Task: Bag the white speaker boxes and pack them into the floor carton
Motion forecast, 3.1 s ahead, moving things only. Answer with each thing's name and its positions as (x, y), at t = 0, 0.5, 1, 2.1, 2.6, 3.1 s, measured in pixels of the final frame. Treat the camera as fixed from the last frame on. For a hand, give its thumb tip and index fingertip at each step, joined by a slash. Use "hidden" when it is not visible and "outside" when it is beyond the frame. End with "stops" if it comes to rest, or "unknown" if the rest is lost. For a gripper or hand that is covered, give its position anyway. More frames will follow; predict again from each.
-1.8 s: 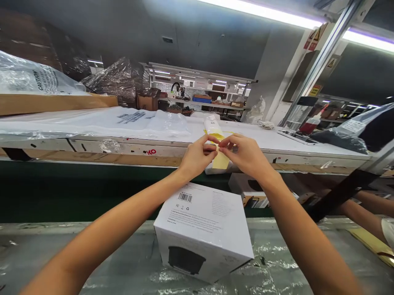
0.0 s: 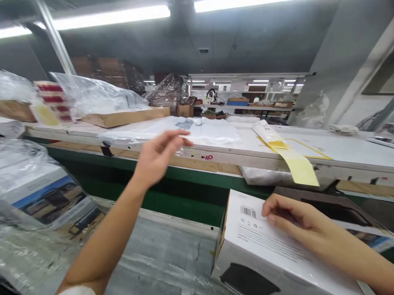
white speaker box: (280, 254) (268, 239) (271, 256) stops
clear plastic bag: (185, 131) (185, 129) (167, 141) outside outside outside
left hand: (182, 138)/(189, 133) (147, 120)/(145, 121) (150, 143)/(152, 141) outside outside outside
right hand: (264, 212)/(264, 219) (273, 216)/(272, 225) (298, 192)/(290, 190) outside outside outside

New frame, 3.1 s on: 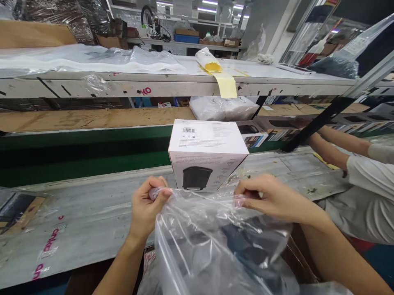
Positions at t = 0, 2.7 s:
white speaker box: (206, 156) (214, 167)
clear plastic bag: (222, 242) (225, 156)
left hand: (171, 186)/(166, 196) (178, 154)/(183, 153)
right hand: (234, 196)/(239, 200) (195, 200)/(193, 196)

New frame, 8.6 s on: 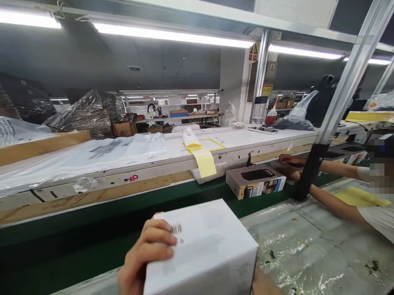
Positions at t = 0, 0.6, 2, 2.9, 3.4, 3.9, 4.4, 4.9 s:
white speaker box: (200, 252) (185, 264) (185, 264) (181, 262) (181, 261) (181, 263) (192, 271) (194, 248)
clear plastic bag: (98, 154) (98, 154) (98, 154) (98, 154) (98, 154) (98, 154) (98, 154) (110, 155)
yellow label backing strip: (203, 159) (203, 159) (197, 160) (175, 167) stops
left hand: (153, 278)/(164, 253) (197, 160)/(189, 149) (193, 164)/(192, 147) outside/(156, 228) outside/(157, 228) outside/(156, 228) (80, 242)/(100, 197) (50, 159)/(39, 161)

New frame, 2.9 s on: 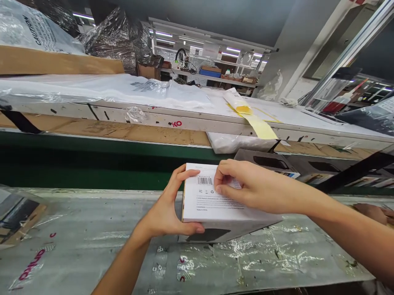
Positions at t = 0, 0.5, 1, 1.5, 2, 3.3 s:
white speaker box: (223, 205) (221, 204) (221, 206) (227, 213) (227, 199) (217, 251)
clear plastic bag: (135, 90) (135, 90) (135, 90) (135, 90) (148, 93) (254, 180)
left hand: (204, 232)/(197, 173) (203, 233)/(197, 174) (204, 233)/(197, 173) (151, 160)/(158, 127) (96, 77)/(86, 76) (176, 207)/(172, 160)
right hand: (217, 187)/(220, 192) (217, 188)/(220, 192) (217, 190)/(217, 187) (237, 171)/(236, 170) (239, 171)/(232, 175) (265, 242)/(245, 242)

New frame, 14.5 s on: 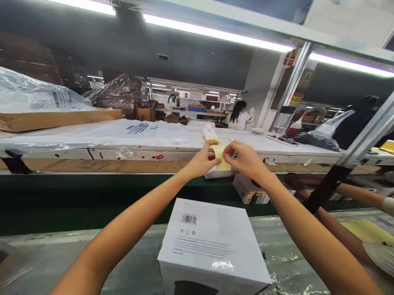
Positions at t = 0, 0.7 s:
left hand: (219, 161)/(219, 145) (170, 283)/(186, 211)
right hand: (225, 155)/(225, 157) (199, 231)/(202, 236)

